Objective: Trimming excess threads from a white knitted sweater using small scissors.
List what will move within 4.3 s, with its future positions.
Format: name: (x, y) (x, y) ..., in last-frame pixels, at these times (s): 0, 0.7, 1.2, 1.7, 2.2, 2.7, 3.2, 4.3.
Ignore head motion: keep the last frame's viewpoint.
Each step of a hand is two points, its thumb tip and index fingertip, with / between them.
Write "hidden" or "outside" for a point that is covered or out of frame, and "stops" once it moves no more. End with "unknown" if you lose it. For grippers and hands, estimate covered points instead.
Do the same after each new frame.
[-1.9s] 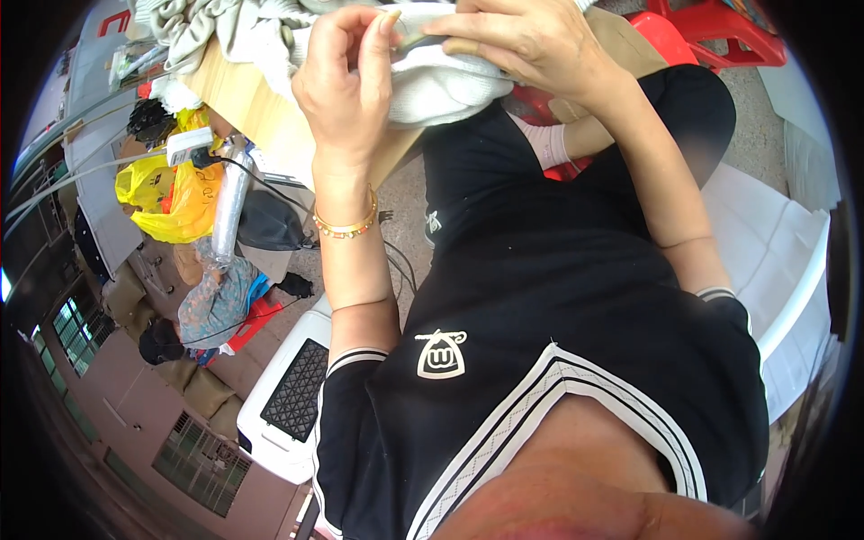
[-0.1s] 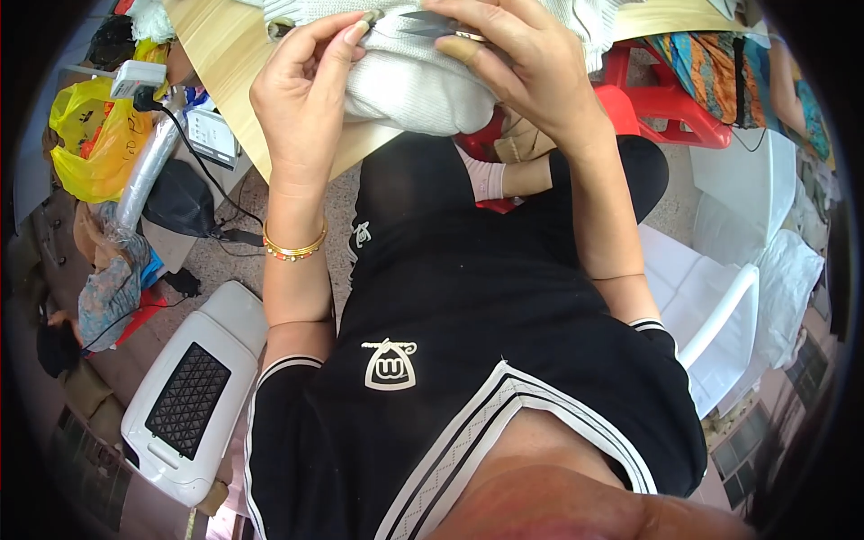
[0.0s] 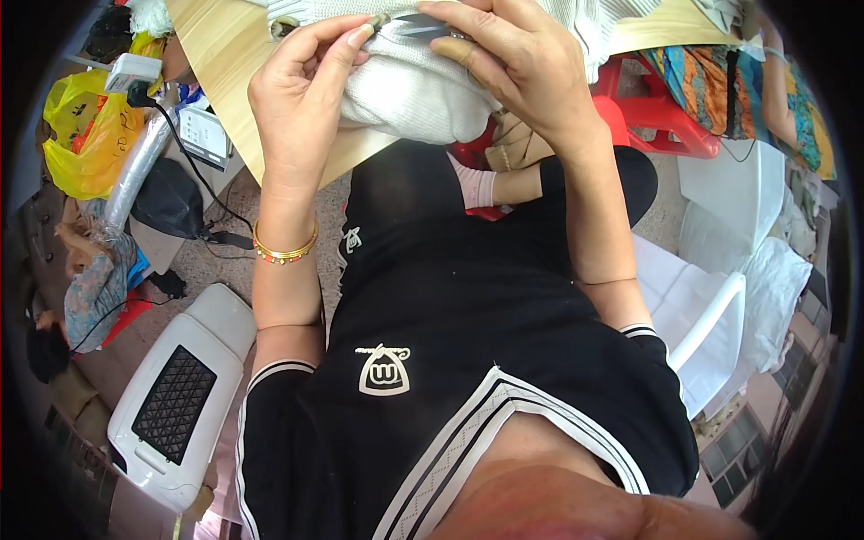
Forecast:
small thread scissors: (437, 28) (420, 26) (420, 27) (420, 26) (419, 30) (426, 29) (419, 32) (433, 53)
white knitted buttoned sweater: (419, 86) (413, 84) (415, 83) (416, 83) (415, 86) (417, 87) (418, 87) (396, 60)
left hand: (361, 33)/(368, 16) (365, 37)/(377, 16) (366, 37)/(379, 16) (367, 35)/(380, 18) (362, 40)/(374, 19) (362, 41)/(376, 21) (364, 40)/(378, 19) (298, 43)/(292, 22)
right hand: (438, 39)/(435, 1) (433, 37)/(416, 6) (433, 37)/(415, 8) (427, 34)/(409, 7) (431, 37)/(410, 7) (439, 40)/(414, 7) (431, 35)/(414, 10) (446, 74)/(425, 37)

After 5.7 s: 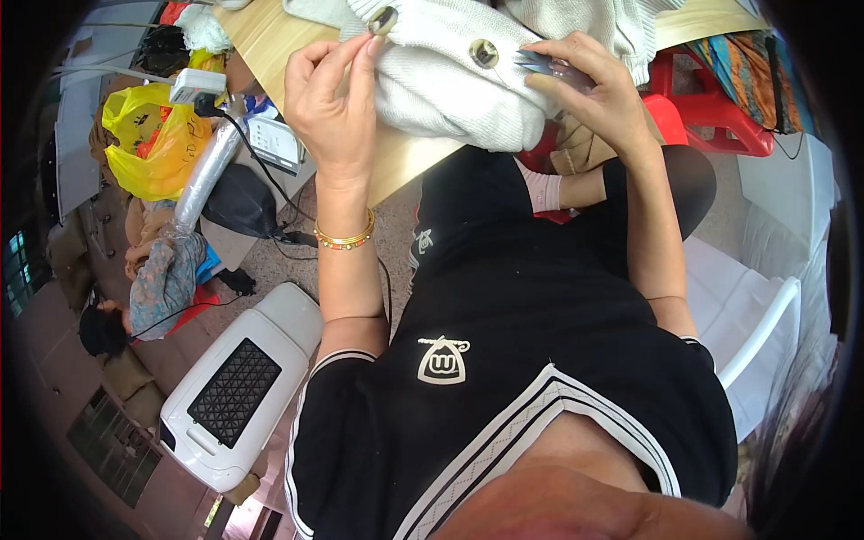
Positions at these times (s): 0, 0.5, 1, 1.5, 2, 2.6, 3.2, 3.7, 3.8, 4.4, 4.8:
small thread scissors: (559, 70) (456, 40) (463, 45) (527, 62) (528, 67) (529, 61) (528, 63) (491, 40) (482, 33) (439, 28) (436, 29)
white knitted buttoned sweater: (462, 78) (450, 83) (446, 85) (474, 93) (478, 93) (476, 94) (478, 93) (471, 90) (469, 89) (465, 90) (463, 92)
left hand: (373, 49)/(363, 33) (356, 40)/(355, 29) (376, 46)/(369, 28) (404, 55)/(402, 48) (406, 55)/(405, 35) (405, 63)/(404, 38) (384, 61)/(392, 48) (395, 27)/(392, 16) (391, 20)/(384, 12) (393, 13)/(389, 10) (385, 13)/(386, 7)
right hand: (533, 82)/(527, 48) (451, 57)/(436, 15) (465, 55)/(457, 29) (527, 78)/(522, 53) (519, 81)/(516, 56) (510, 75)/(504, 53) (514, 75)/(508, 53) (488, 63)/(479, 19) (484, 58)/(478, 13) (466, 41)/(447, 5) (463, 30)/(442, 2)

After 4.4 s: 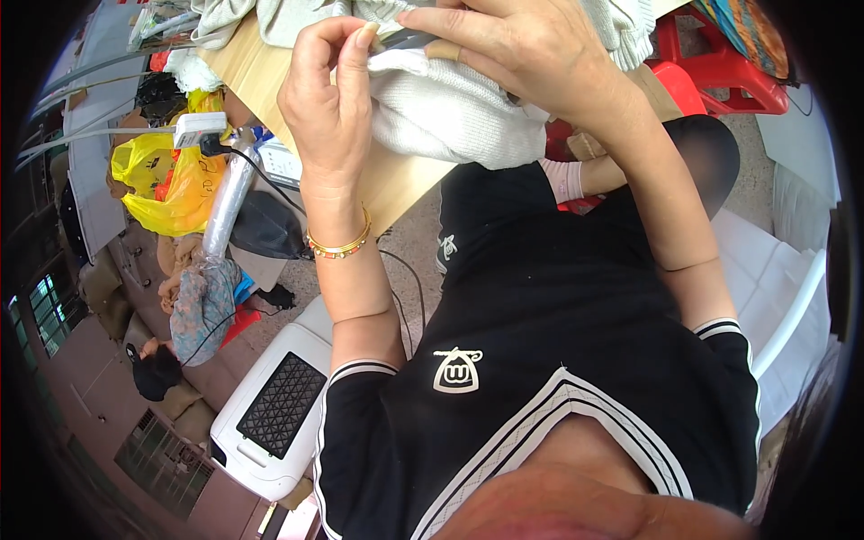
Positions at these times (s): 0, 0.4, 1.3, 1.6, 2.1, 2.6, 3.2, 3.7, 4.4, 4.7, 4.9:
small thread scissors: (413, 40) (411, 41) (405, 48) (408, 46) (400, 57) (452, 58) (421, 70) (445, 56) (573, 130) (593, 111) (619, 124)
white knitted buttoned sweater: (456, 100) (455, 101) (452, 102) (458, 99) (467, 106) (468, 104) (462, 109) (464, 105) (480, 95) (437, 53) (438, 19)
left hand: (366, 31)/(361, 28) (359, 32)/(358, 25) (354, 42)/(354, 31) (359, 38)/(360, 27) (358, 43)/(360, 34) (354, 82)/(353, 71) (365, 77)/(378, 67) (356, 84)/(360, 61) outside/(374, 1) unknown
right hand: (445, 48)/(416, 14) (441, 35)/(410, 12) (442, 41)/(406, 19) (449, 38)/(408, 20) (455, 52)/(409, 34) (463, 63)/(439, 32) (444, 75)/(412, 51) (460, 72)/(435, 38) (539, 147)/(557, 87) (563, 114)/(577, 73) (578, 122)/(604, 72)

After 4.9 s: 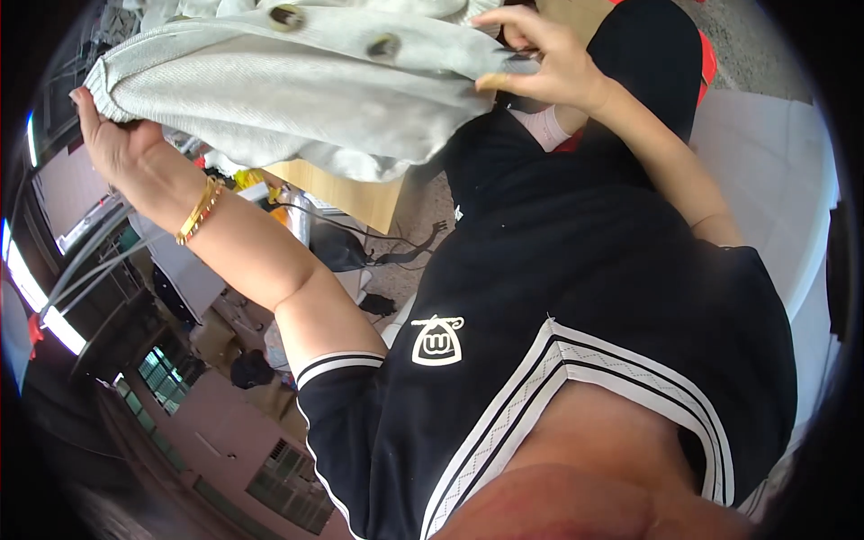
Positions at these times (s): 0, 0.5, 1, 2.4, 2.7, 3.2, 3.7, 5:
small thread scissors: (520, 57) (482, 54) hidden outside outside outside (267, 4) (283, 5)
white knitted buttoned sweater: (311, 89) (328, 74) (392, 54) (374, 40) (359, 45) (354, 39) (358, 37) (363, 39)
left hand: (81, 96)/(106, 67) (149, 58)/(178, 40) (157, 65)/(183, 52) (237, 21)/(234, 27) (228, 28)/(232, 30) (267, 34)/(243, 32) (281, 33)/(245, 39) unknown
right hand: (483, 78)/(471, 23) (471, 72)/(470, 27) outside outside outside outside (285, 6)/outside (293, 6)/outside

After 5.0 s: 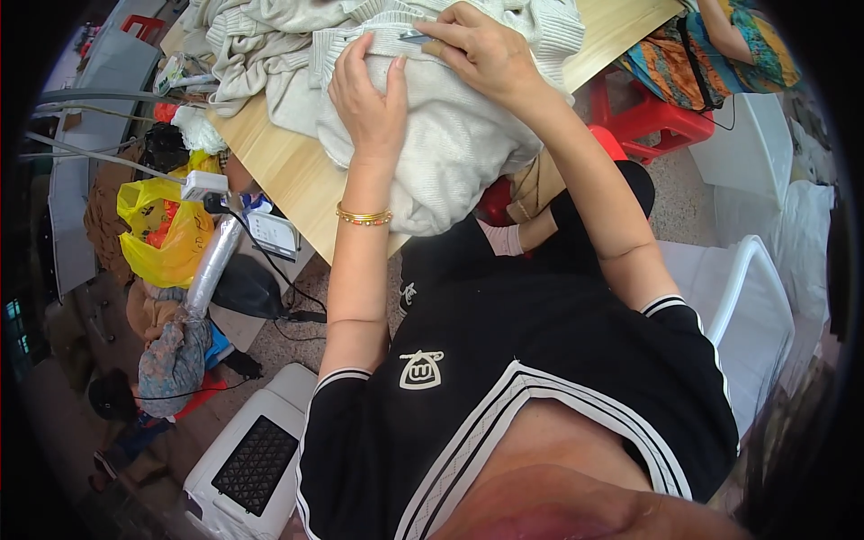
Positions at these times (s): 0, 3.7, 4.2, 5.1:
small thread scissors: (421, 39) (726, 216) (661, 188) (537, 168)
white knitted buttoned sweater: (452, 115) (587, 73) hidden hidden
white knitted buttoned sweater: hidden hidden (389, 39) (342, 70)
right hand: (427, 48)/(418, 28) (716, 199)/(708, 181) (645, 177)/(635, 166) (514, 172)/(506, 164)

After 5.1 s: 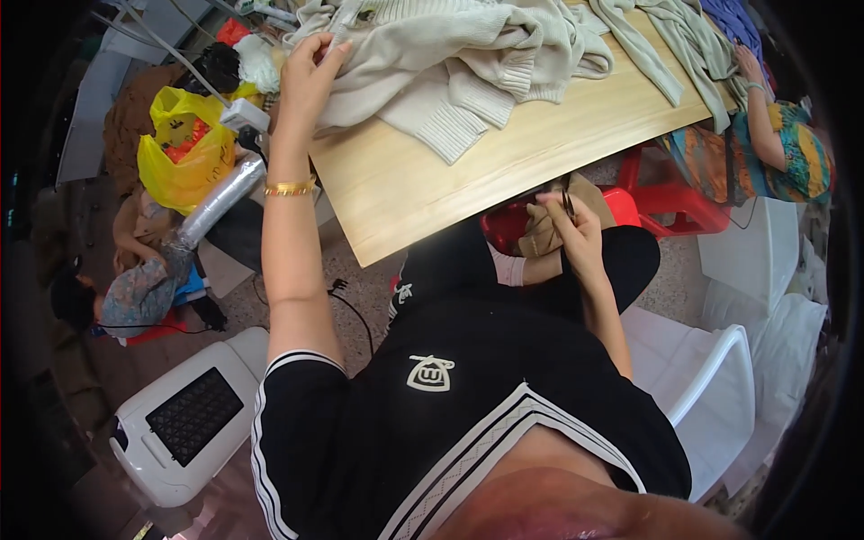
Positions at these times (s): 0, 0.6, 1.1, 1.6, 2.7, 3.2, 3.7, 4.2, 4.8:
small thread scissors: (568, 207) (519, 177) (498, 184) (494, 191) (460, 168) (466, 160) (461, 156) (489, 170) (524, 189)
white knitted buttoned sweater: (425, 57) (434, 200) (435, 205) (438, 207) (439, 202) (444, 203) (442, 201) (425, 200) (454, 191)
left hand: (348, 47)/(339, 42) (403, 196)/(411, 187) (427, 195)/(431, 180) (427, 181)/(430, 167) (422, 175)/(423, 168) (437, 175)/(433, 170) (417, 164)/(413, 162) (393, 165)/(391, 148) (436, 181)/(435, 165)
right hand: (547, 204)/(541, 194) (486, 194)/(483, 191) (473, 191)/(474, 189) (488, 197)/(481, 180) (461, 174)/(443, 153) (455, 167)/(449, 155) (454, 165)/(447, 154) (460, 165)/(453, 152) (531, 185)/(514, 156)

